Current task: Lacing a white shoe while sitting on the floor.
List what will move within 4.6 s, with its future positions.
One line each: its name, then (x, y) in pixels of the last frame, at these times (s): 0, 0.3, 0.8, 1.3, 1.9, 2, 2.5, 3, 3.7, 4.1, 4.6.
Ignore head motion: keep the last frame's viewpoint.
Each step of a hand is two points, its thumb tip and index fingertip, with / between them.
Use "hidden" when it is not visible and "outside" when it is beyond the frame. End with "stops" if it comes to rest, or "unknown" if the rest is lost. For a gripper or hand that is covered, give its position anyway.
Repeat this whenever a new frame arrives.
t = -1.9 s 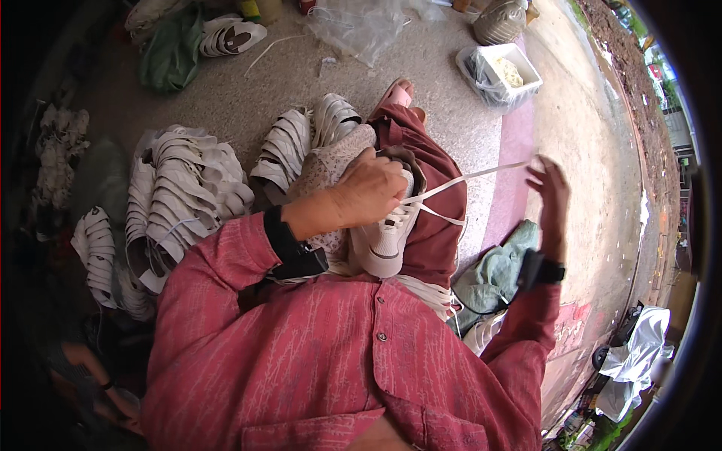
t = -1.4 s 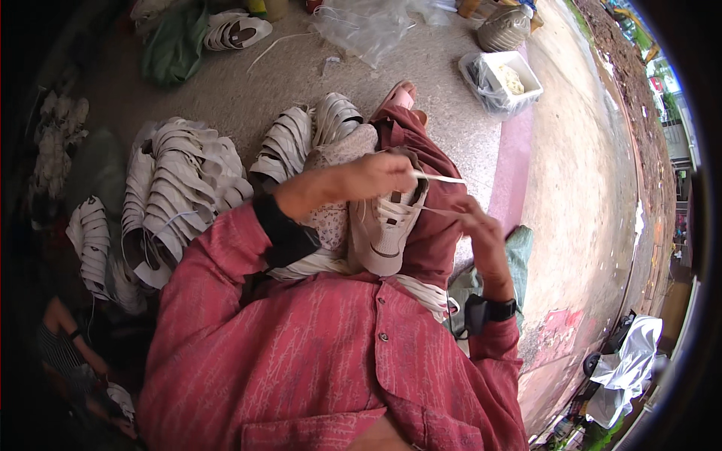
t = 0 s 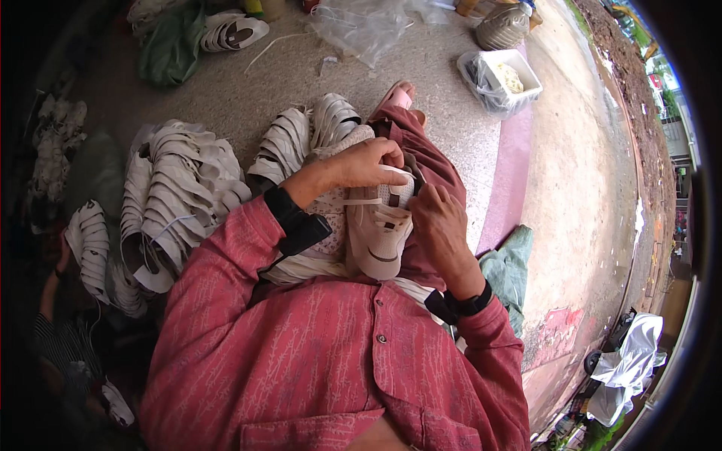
white shoelace: (389, 207) (389, 207) (387, 208) (395, 209) (394, 211) (392, 210) (389, 216) (390, 216) (389, 215) (389, 209) (373, 193)
left hand: (406, 184)/(396, 167) (408, 182)/(401, 166) (414, 177)/(407, 168) (414, 173)/(407, 170) (412, 155)/(411, 162) (402, 146)/(403, 156) (397, 193)/(382, 186) (388, 201)/(390, 191) (379, 194)/(378, 184) (383, 190)/(374, 192) (363, 146)/(374, 146)
right hand: (417, 210)/(414, 208) (409, 206)/(406, 205) (408, 205)/(412, 198) (422, 179)/(417, 175) (619, 379)/(609, 394) (555, 271)/(552, 275) (410, 208)/(408, 204) (406, 206)/(406, 200) (402, 196)/(409, 197) (407, 202)/(406, 192) (382, 197)/(382, 192)

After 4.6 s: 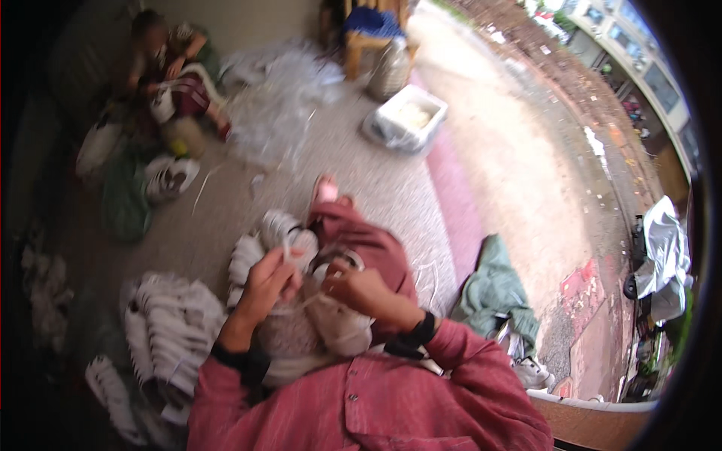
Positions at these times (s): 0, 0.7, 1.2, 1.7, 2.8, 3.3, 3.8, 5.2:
white shoelace: (319, 293) (331, 305) (341, 300) (337, 301) (345, 306) (341, 306) (338, 305) (360, 294)
left hand: (292, 263)/(302, 258) (73, 302)/(75, 298) (313, 293)/(316, 285) (326, 291)/(327, 288) (340, 293)/(338, 290) (337, 290)/(335, 260) (331, 289)/(340, 248) (337, 281)/(345, 255)
right hand: (330, 292)/(329, 288) (415, 327)/(404, 326) (402, 299)/(400, 280) (350, 302)/(352, 298) (353, 321)/(354, 316) (355, 322)/(354, 315) (360, 290)/(363, 289) (486, 225)/(479, 217)

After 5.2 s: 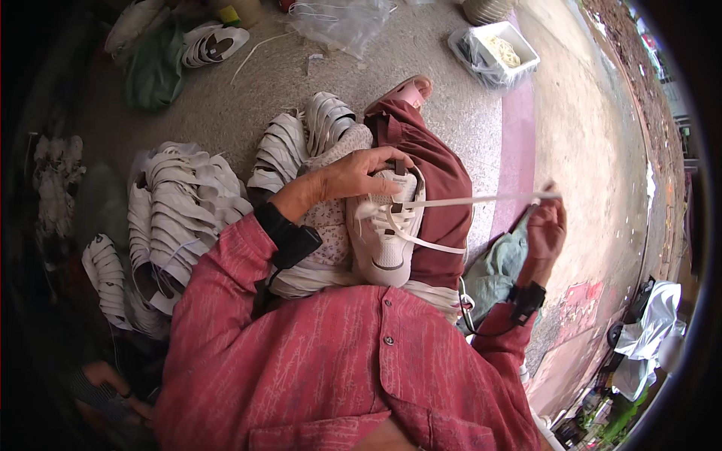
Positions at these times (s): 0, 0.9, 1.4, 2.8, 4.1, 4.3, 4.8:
white shoelace: (404, 212) (403, 214) (395, 209) (401, 217) (387, 210) stops
left hand: (396, 193)/(412, 166) (370, 223)/(358, 212) (223, 200)/(217, 199) (406, 203)/(408, 194) (325, 214)/(337, 211) (298, 189)/(317, 181) (261, 180)/(278, 177)
right hand: (559, 201)/(555, 189) (556, 227)/(557, 217) (546, 213)/(544, 211) (420, 206)/(419, 178) (566, 450)/outside (487, 318)/(490, 301) (430, 215)/(430, 217)

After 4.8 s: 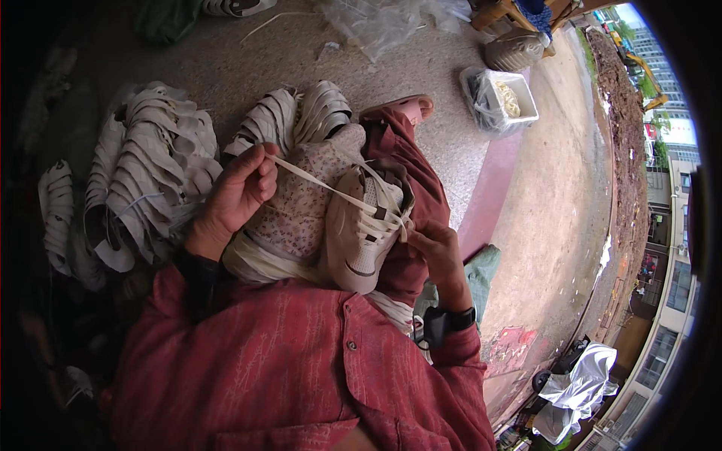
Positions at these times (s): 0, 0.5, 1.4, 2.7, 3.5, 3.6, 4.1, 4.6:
left hand: (255, 149)/(272, 152) (240, 143)/(256, 141) (324, 173)/(330, 179) (347, 201)/(346, 205) (357, 203)/(350, 199) (356, 208)/(347, 199) (370, 228)/(367, 203) (362, 225)/(358, 204)
right hand: (407, 231)/(405, 233) (431, 231)/(425, 221) (407, 207)/(405, 198) (375, 210)/(370, 198) (374, 210)/(371, 200) (371, 208)/(369, 198) (431, 174)/(428, 173) (467, 198)/(471, 194)

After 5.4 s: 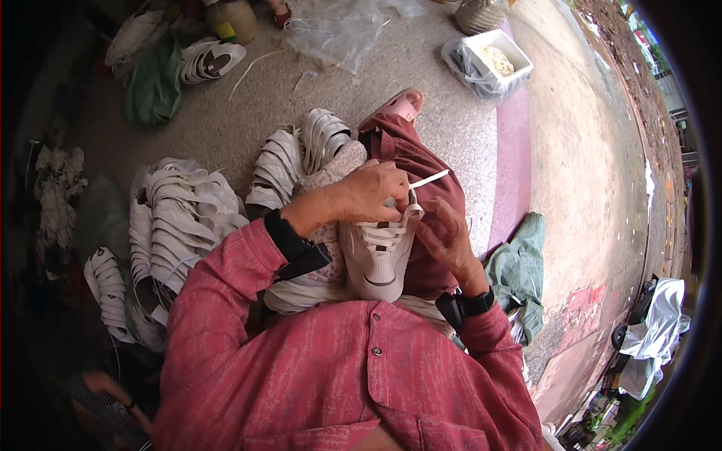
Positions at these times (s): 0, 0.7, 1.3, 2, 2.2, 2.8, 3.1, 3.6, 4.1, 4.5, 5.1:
left hand: (397, 215)/(400, 207) (405, 187)/(411, 179) (392, 191)/(404, 183) (391, 181)/(398, 172) (400, 191)/(400, 187) (392, 203)/(386, 198) (372, 188)/(374, 200) (340, 182)/(332, 194) (297, 200)/(292, 202) (249, 209)/(250, 206) (231, 192)/(236, 190)
right hand: (415, 225)/(418, 211) (422, 225)/(421, 215) (423, 222)/(427, 218) (432, 186)/(429, 175) (452, 184)/(448, 171) (451, 187)/(453, 162) (452, 183)/(449, 163) (479, 173)/(477, 153) (490, 168)/(486, 152) (495, 188)/(494, 178) (499, 205)/(495, 198)

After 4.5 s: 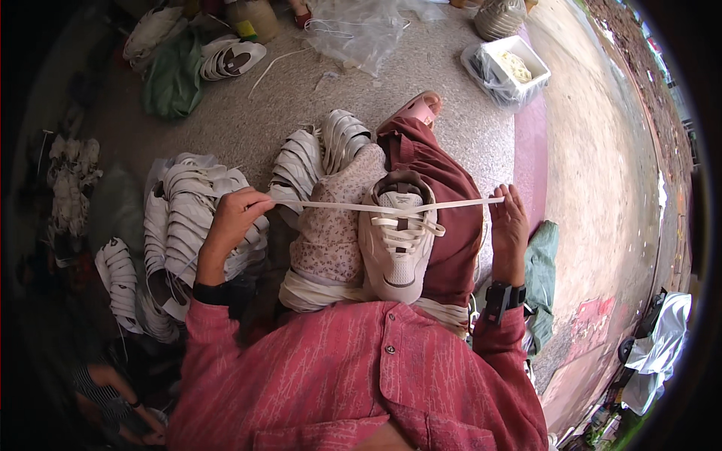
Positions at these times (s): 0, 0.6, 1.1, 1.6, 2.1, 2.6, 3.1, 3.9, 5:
white shoelace: (404, 220) (404, 221) (402, 226) (429, 212) (424, 212) (404, 220) stops
left hand: (269, 206)/(270, 203) (251, 188)/(257, 187) (357, 92)/(372, 88) (417, 260)/(421, 229) (397, 241)/(409, 251) (279, 176)/(295, 172) (271, 181)/(290, 178) (361, 222)/(363, 240) (377, 212)/(370, 211)
right hand: (511, 196)/(511, 186) (515, 213)/(511, 206) (454, 225)/(443, 222) (513, 109)/(494, 98) (546, 163)/(534, 150) (520, 209)/(514, 201) (445, 210)/(442, 219) (436, 204)/(440, 221) (433, 221)/(437, 208)

